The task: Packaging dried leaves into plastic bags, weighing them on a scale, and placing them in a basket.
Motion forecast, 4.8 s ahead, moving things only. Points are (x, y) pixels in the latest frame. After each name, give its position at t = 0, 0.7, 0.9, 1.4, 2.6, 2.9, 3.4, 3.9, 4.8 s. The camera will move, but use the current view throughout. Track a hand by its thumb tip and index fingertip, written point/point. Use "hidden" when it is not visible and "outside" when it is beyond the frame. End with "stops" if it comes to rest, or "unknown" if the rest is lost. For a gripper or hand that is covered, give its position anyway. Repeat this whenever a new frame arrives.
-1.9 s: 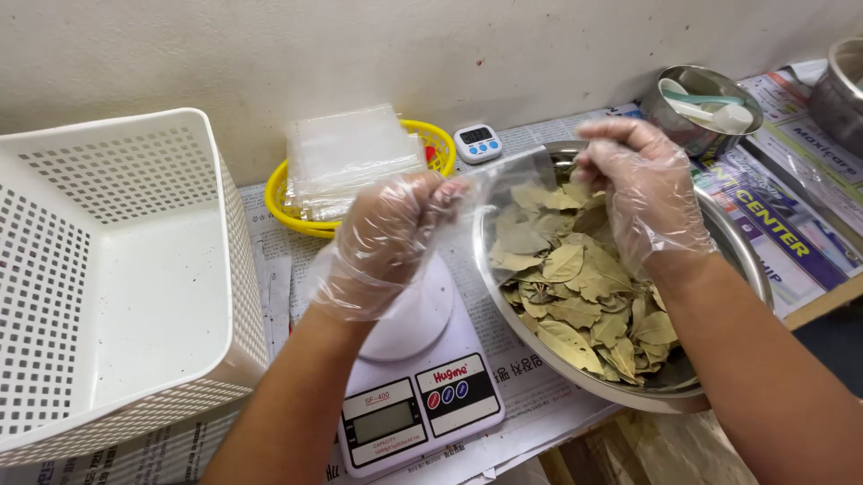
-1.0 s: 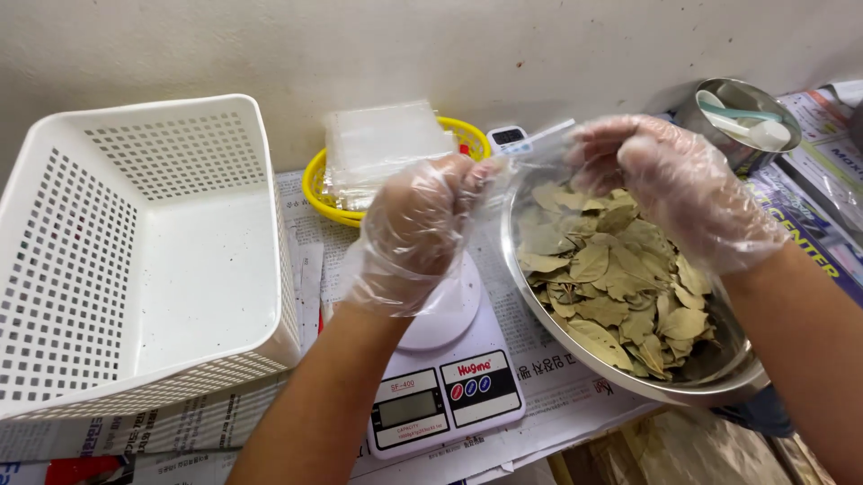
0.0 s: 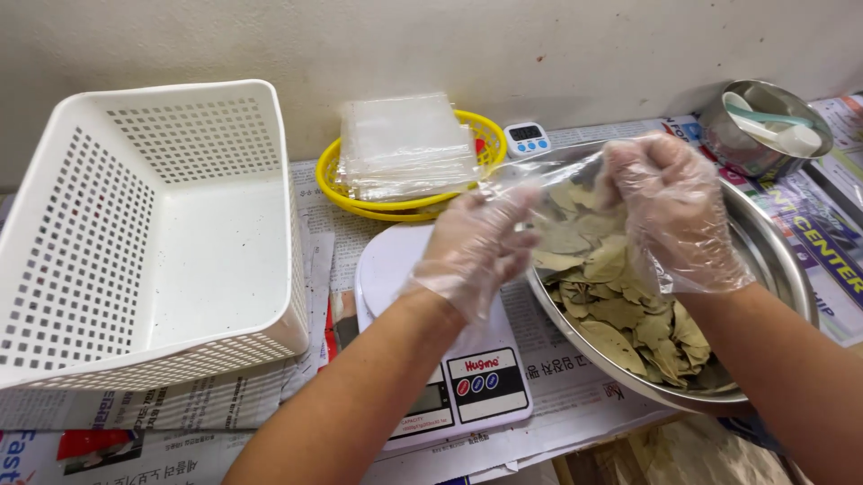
clear plastic bag: (556, 205) (560, 193) (571, 206) (575, 215) (546, 167) (548, 186) (548, 211) (548, 207) (561, 201)
pair of dried bay leaves: hidden hidden hidden hidden hidden hidden (651, 183) (674, 188) (546, 193)
left hand: (535, 192)/(487, 194) (511, 178)/(502, 195) (533, 210)/(515, 206) (539, 201)/(495, 215) (479, 176)/(483, 179) (490, 187)/(495, 199) (500, 200)/(496, 204) (499, 201)/(501, 210) (512, 202)/(513, 187)
right hand: (612, 152)/(611, 176) (621, 141)/(626, 164) (640, 150)/(630, 178) (641, 156)/(639, 172) (633, 287)/(623, 277) (593, 258)/(603, 223) (667, 187)/(679, 168) (691, 193)/(700, 177) (606, 175)/(605, 180)

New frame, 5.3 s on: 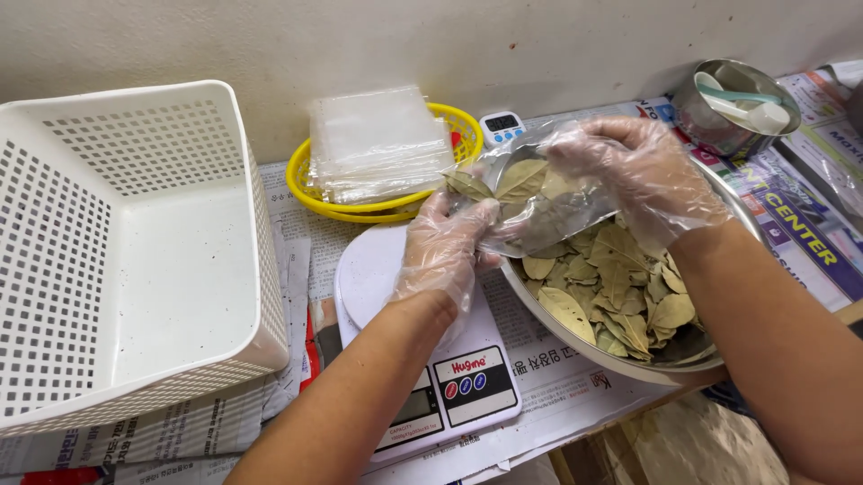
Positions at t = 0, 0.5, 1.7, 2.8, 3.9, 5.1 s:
clear plastic bag: (539, 191) (564, 207) (532, 174) (525, 171) (497, 140) (537, 156)
pair of dried bay leaves: (499, 182) (532, 208) (504, 182) (508, 183) (488, 171) (525, 182)
dried bay leaf: hidden hidden (602, 204) (652, 75) (459, 153) (498, 161)
left hand: (495, 208)/(481, 169) (499, 199)/(519, 178) (457, 173)/(472, 156) (489, 191)/(489, 173) (476, 182)/(466, 157) (508, 192)/(498, 176)
right hand: (554, 144)/(554, 151) (565, 184)/(557, 180) (602, 189)/(600, 176) (696, 64)/(723, 59) (602, 103)/(601, 100) (627, 76)/(658, 66)

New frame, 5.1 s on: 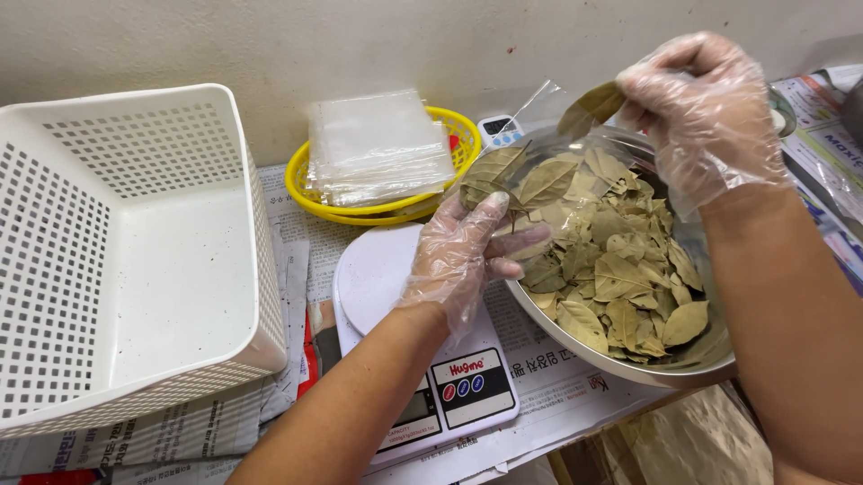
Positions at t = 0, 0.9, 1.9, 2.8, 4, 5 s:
clear plastic bag: (533, 162) (523, 166) (474, 166) (400, 275) (372, 254) (341, 254)
pair of dried bay leaves: (520, 187) (501, 194) (456, 199) (389, 303) (367, 277) (339, 282)
dried bay leaf: (494, 167) (475, 171) (425, 170) (362, 295) (333, 279) (313, 272)
dark dried bay leaf: (591, 109) (573, 164) (502, 218) (437, 302) (403, 279) (377, 281)
left hand: (504, 198)/(494, 182) (487, 190)/(487, 164) (459, 185)/(462, 162) (426, 292)/(417, 257) (380, 283)/(359, 240) (384, 287)/(350, 233)
right hand: (621, 83)/(652, 73) (607, 121)/(606, 141) (566, 154)/(550, 174) (438, 240)/(415, 195) (448, 431)/(441, 399) (430, 186)/(408, 181)

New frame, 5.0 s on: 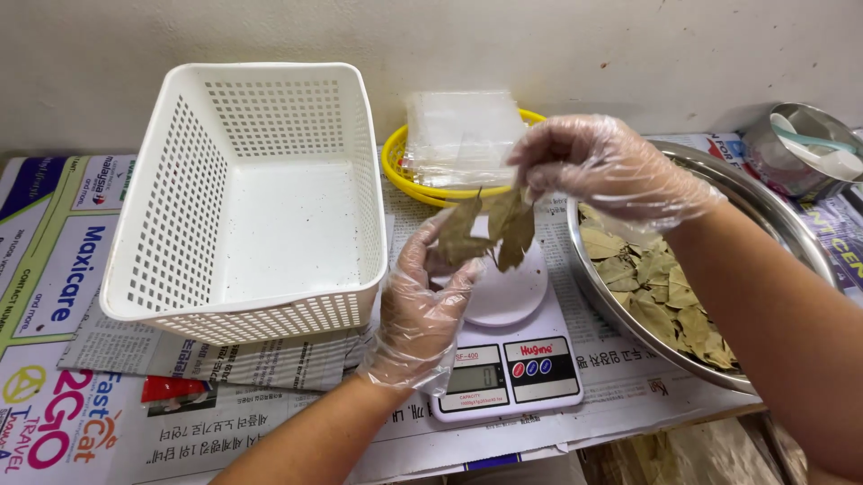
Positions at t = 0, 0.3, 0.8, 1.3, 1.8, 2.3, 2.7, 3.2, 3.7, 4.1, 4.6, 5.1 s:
clear plastic bag: (488, 209) (498, 213) (489, 248) (484, 255) (484, 255) (480, 262) (479, 258) (504, 236) (495, 243) (485, 261) stops
pair of dried bay leaves: (485, 232) (496, 234) (488, 264) (482, 268) (482, 268) (483, 279) (478, 275) (505, 257) (496, 256) (487, 271) stops
dried bay leaf: (460, 222) (468, 226) (462, 254) (458, 258) (458, 258) (455, 267) (449, 270) (472, 251) (466, 247) (462, 260) stops
dark dried bay leaf: (516, 236) (529, 242) (517, 269) (513, 273) (513, 273) (509, 281) (505, 280) (542, 256) (527, 262) (514, 276) stops
left hand: (479, 259)/(453, 208) (462, 262)/(433, 197) (456, 266)/(446, 204) (456, 266)/(452, 206) (476, 277)/(465, 214) (491, 304)/(445, 220) (488, 292)/(412, 205) (500, 284)/(442, 209) (467, 277)/(441, 206) (459, 273)/(447, 212) (483, 285)/(451, 211) (492, 290)/(457, 213)
right hand: (531, 175)/(511, 169) (530, 181)/(509, 170) (517, 218)/(499, 199) (536, 195)/(539, 178) (530, 202)/(544, 203) (502, 219)/(520, 224) (511, 215)/(510, 212) (588, 205)/(589, 128) (519, 212)/(509, 179) (533, 203)/(536, 180) (517, 209)/(528, 206) (513, 205)/(532, 215)

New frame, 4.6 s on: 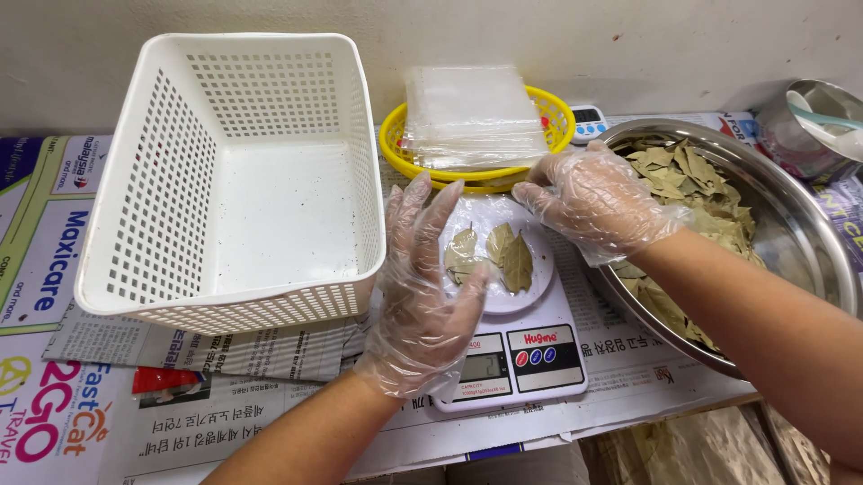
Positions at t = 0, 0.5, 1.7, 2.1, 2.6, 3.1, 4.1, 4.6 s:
clear plastic bag: (485, 247) (485, 247) (507, 244) (487, 215) (497, 214) (500, 217) (513, 222) (485, 242)
pair of dried bay leaves: (487, 256) (487, 256) (487, 258) (477, 231) (485, 235) (482, 236) (517, 241) (490, 259)
dried bay leaf: (461, 247) (461, 247) hidden (440, 248) (448, 248) (445, 252) (485, 222) (462, 247)
dark dried bay leaf: (518, 263) (518, 263) (519, 246) (507, 226) (512, 232) (512, 233) (548, 241) (518, 260)
left hand: (483, 271)/(450, 193) (493, 276)/(457, 195) (488, 257)/(482, 261) (454, 250)/(456, 231) (466, 253)/(461, 233) (464, 254)/(458, 230) (462, 252)/(444, 195) (447, 248)/(459, 216)
right hand: (519, 192)/(530, 188) (514, 187)/(534, 197) (571, 393)/(541, 371) (516, 418)/(523, 391) (530, 404)/(533, 376) (498, 406)/(521, 375) (564, 186)/(554, 154) (534, 189)/(523, 166)

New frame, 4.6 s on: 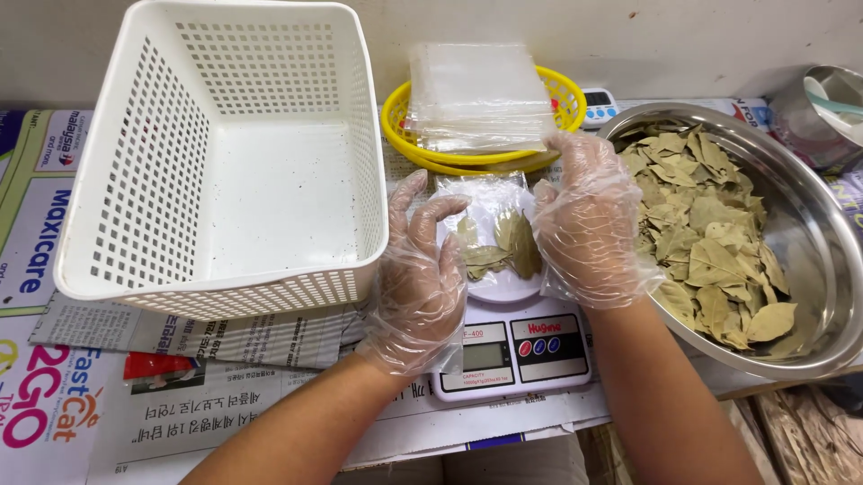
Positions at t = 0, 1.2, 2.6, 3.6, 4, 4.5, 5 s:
clear plastic bag: (488, 229) (488, 229) (514, 203) (510, 198) (542, 241) (505, 201) (509, 202)
pair of dried bay leaves: (495, 247) (495, 247) (521, 233) (511, 235) (543, 273) (511, 233) (511, 238)
dried bay leaf: (465, 234) (465, 234) (496, 216) (479, 234) (509, 265) (476, 234) (479, 238)
dark dried bay leaf: (523, 248) (523, 248) (550, 225) (536, 224) (567, 270) (532, 227) (531, 230)
left hand: (450, 237)/(464, 203) (462, 244)/(433, 182) (475, 251)/(480, 195) (480, 243)/(495, 209) (516, 271)/(531, 251) (482, 238)/(496, 217) (471, 251)/(496, 221)
right hand: (542, 176)/(531, 152) (564, 256)/(561, 212) (546, 178)/(617, 81) (555, 399)/(517, 375) (561, 384)/(523, 355) (573, 381)/(536, 357) (564, 366)/(527, 334)

